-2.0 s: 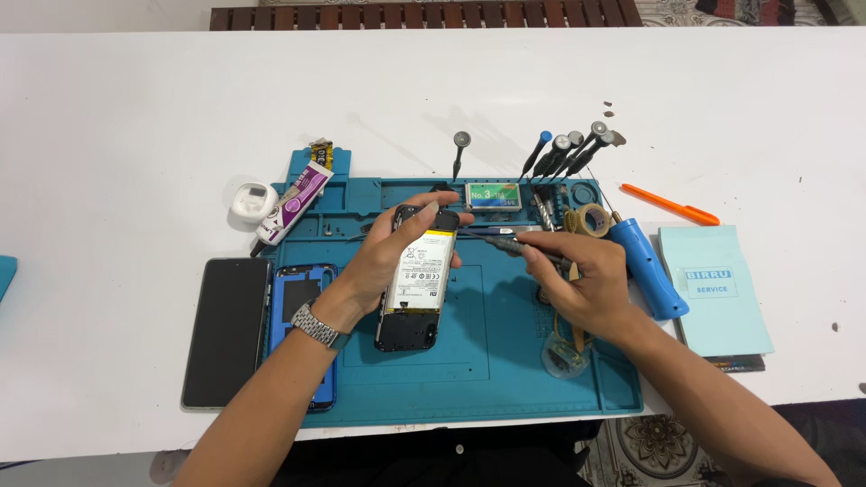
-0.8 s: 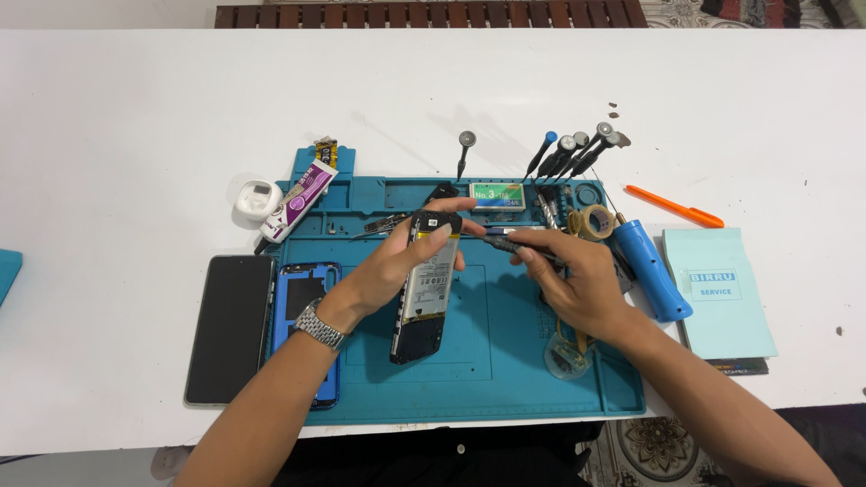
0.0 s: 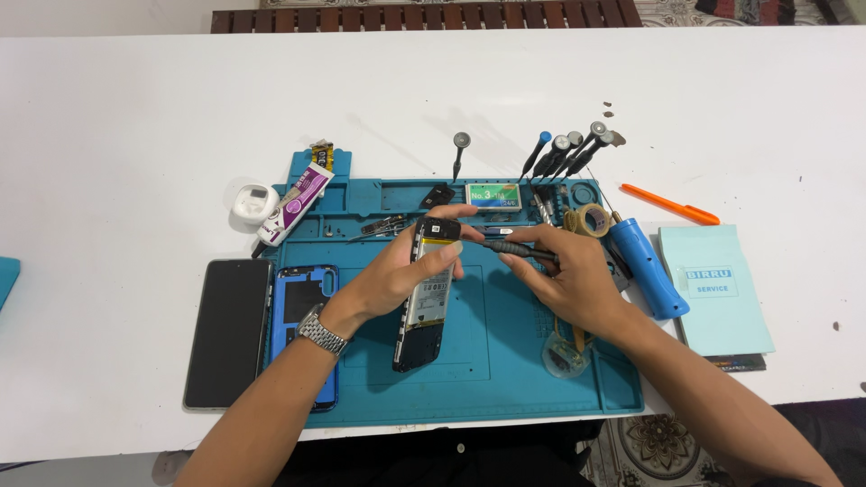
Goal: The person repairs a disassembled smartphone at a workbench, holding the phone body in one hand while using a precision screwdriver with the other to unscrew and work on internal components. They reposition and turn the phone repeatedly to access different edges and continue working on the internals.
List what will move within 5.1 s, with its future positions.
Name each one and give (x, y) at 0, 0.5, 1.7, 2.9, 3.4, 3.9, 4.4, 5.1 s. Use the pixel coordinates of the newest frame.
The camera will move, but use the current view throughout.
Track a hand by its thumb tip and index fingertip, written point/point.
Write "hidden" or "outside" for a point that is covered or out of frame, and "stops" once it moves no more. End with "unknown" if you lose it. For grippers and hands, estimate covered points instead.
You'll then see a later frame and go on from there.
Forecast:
gray precision screwdriver: (516, 250) (517, 251) (514, 254) (513, 254) (515, 256) (517, 253) (517, 255) (527, 229)
right hand: (508, 261)/(512, 236) (506, 261)/(510, 250) (506, 267)/(508, 243) (504, 267)/(507, 247) (504, 267)/(507, 243) (504, 266)/(512, 238) (500, 277)/(507, 256) (527, 243)/(540, 261)

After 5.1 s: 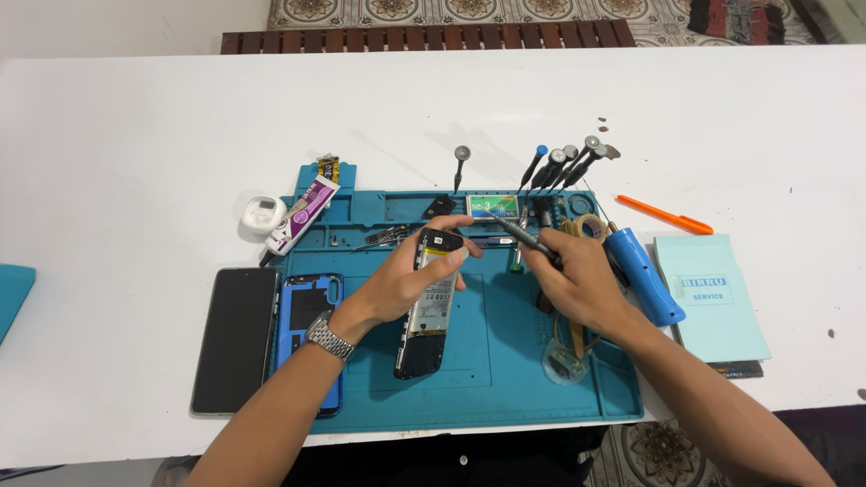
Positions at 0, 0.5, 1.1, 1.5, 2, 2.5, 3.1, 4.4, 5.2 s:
opened smartphone body with battery: (430, 303) (435, 314) (433, 315) (434, 314) (434, 314) (409, 273) (405, 273) (412, 274) (415, 276)
gray precision screwdriver: (526, 239) (552, 228) (544, 237) (551, 233) (556, 227) (495, 293) (492, 282) (503, 282) (512, 272)
black motherboard cover plate: (422, 354) (419, 364) (416, 367) (415, 366) (417, 366) (414, 327) (408, 326) (411, 325) (403, 329)
left hand: (459, 259)/(472, 222) (461, 292)/(488, 235) (473, 291)/(494, 236) (476, 294)/(498, 236) (475, 286)/(495, 235) (422, 202)/(430, 200) (422, 203)/(432, 204) (413, 195)/(441, 203) (405, 194)/(457, 210)
right hand: (527, 253)/(540, 271) (519, 263)/(552, 266) (514, 276)/(554, 275) (518, 277)/(555, 272) (530, 260)/(562, 267) (514, 304)/(504, 285) (498, 307)/(532, 300) (506, 291)/(496, 270) (519, 276)/(514, 259)

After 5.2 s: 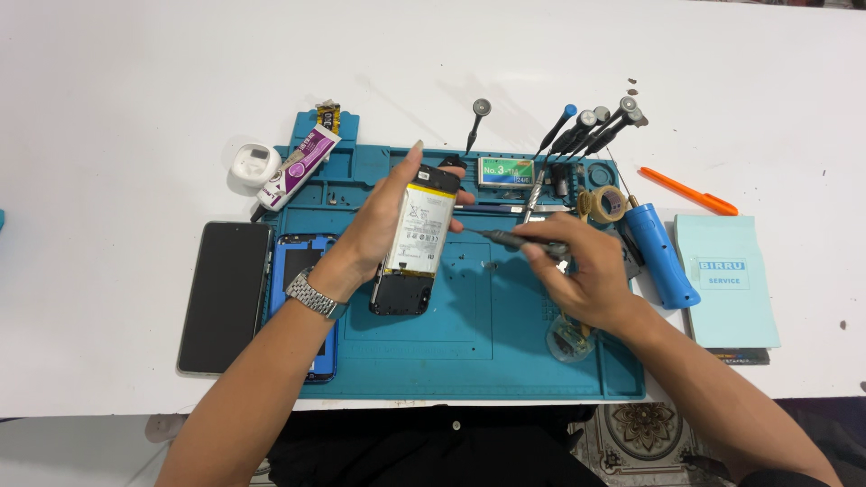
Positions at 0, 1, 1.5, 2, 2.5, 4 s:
opened smartphone body with battery: (417, 241) (430, 258) (429, 254) (433, 258) (436, 270) (437, 275)
black motherboard cover plate: (402, 295) (403, 308) (403, 305) (406, 305) (404, 315) (402, 321)
left hand: (412, 151)/(466, 173) (407, 184)/(490, 214) (417, 176)/(484, 196) (453, 193)/(477, 190) (455, 195)/(461, 228) (456, 193)/(455, 232)
right hand: (527, 247)/(523, 229) (523, 278)/(519, 257) (525, 270)/(521, 243) (547, 244)/(542, 221) (536, 254)/(532, 228) (529, 254)/(529, 227)

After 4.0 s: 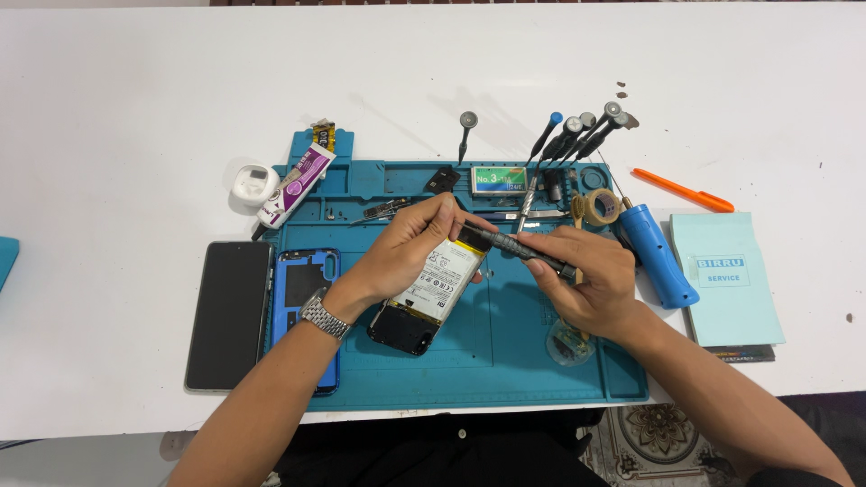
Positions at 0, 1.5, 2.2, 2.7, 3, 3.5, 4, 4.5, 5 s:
opened smartphone body with battery: (436, 284) (436, 275) (437, 280) (439, 290) (435, 297) stops
black motherboard cover plate: (403, 331) (421, 331) (424, 336) (431, 348) (429, 355) (463, 355) stops
left hand: (450, 203)/(453, 241) (432, 191)/(474, 165) (439, 197)/(488, 183) (445, 213)/(497, 198) (439, 221)/(489, 218) (462, 231)/(487, 225) (460, 226)/(477, 250) (455, 220)/(475, 251) (455, 219)/(475, 252)
right hand: (527, 260)/(524, 233) (529, 260)/(525, 232) (523, 264)/(518, 233) (527, 263)/(523, 237) (513, 271)/(520, 242) (512, 269)/(514, 244) (509, 268)/(509, 248) (506, 272)/(508, 244) (507, 274)/(510, 241)

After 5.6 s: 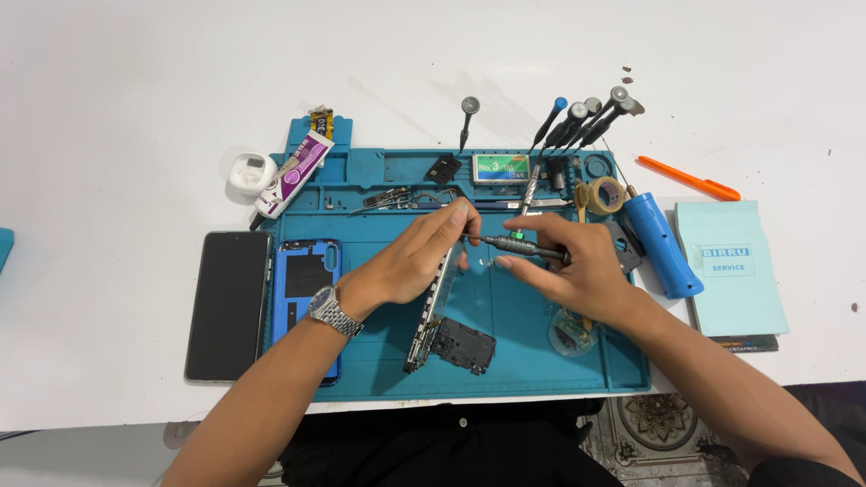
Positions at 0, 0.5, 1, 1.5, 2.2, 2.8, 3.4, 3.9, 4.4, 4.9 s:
opened smartphone body with battery: (436, 291) (437, 291) (436, 291) (431, 281) (447, 266) (399, 222) (413, 226) (408, 214) (447, 189) (466, 259)
gray precision screwdriver: (520, 246) (520, 247) (519, 246) (529, 235) (505, 335) (474, 319) (500, 346) (534, 223) (561, 200) (560, 187)
black motherboard cover plate: (464, 345) (464, 345) (464, 345) (464, 345) (464, 345) (466, 346) (469, 324) (495, 222) (529, 192) (522, 184)
left hand: (455, 208)/(470, 244) (454, 207)/(469, 244) (453, 209)/(471, 245) (421, 179)/(435, 211) (393, 172)/(422, 201) (324, 144)/(379, 141) (360, 146)/(405, 142) (333, 164)/(392, 137) (384, 179)/(401, 143) (448, 209)/(484, 212)
right hand: (510, 266)/(515, 228) (509, 261)/(520, 230) (508, 259)/(512, 237) (514, 246)/(517, 228) (493, 322)/(481, 287) (475, 369)/(477, 307) (505, 352)/(502, 327) (518, 237)/(507, 239) (547, 203)/(528, 208) (541, 195)/(531, 205)

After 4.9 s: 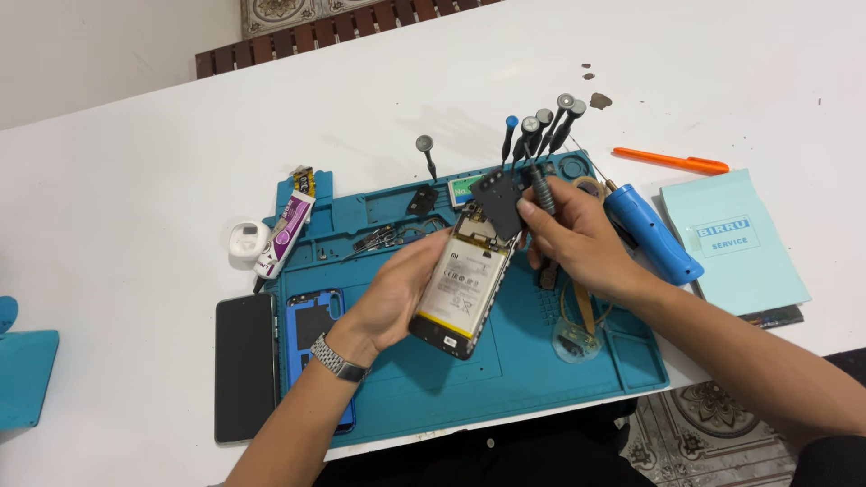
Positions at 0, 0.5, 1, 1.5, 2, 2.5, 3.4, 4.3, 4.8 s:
gray precision screwdriver: (543, 193) (531, 216) (525, 228) (524, 242) (529, 233) (528, 242) stops
black motherboard cover plate: (498, 202) (485, 227) (485, 242) (483, 249) (479, 241) (478, 237) (479, 234) (475, 241) (473, 248)
left hand: (438, 236)/(476, 231) (463, 253)/(481, 244) (469, 265)/(484, 243) (459, 247)/(488, 258) (445, 235)/(480, 251) (440, 234)/(477, 247) (454, 238)/(482, 242) (464, 248)/(483, 250) (470, 252)/(484, 256)
right hand: (525, 206)/(519, 216) (515, 230)/(510, 230) (510, 241)/(518, 234) (504, 252)/(519, 234) (500, 267)/(508, 230) (500, 271)/(499, 218) (503, 266)/(502, 212) (506, 248)/(514, 257) (505, 252)/(513, 267)

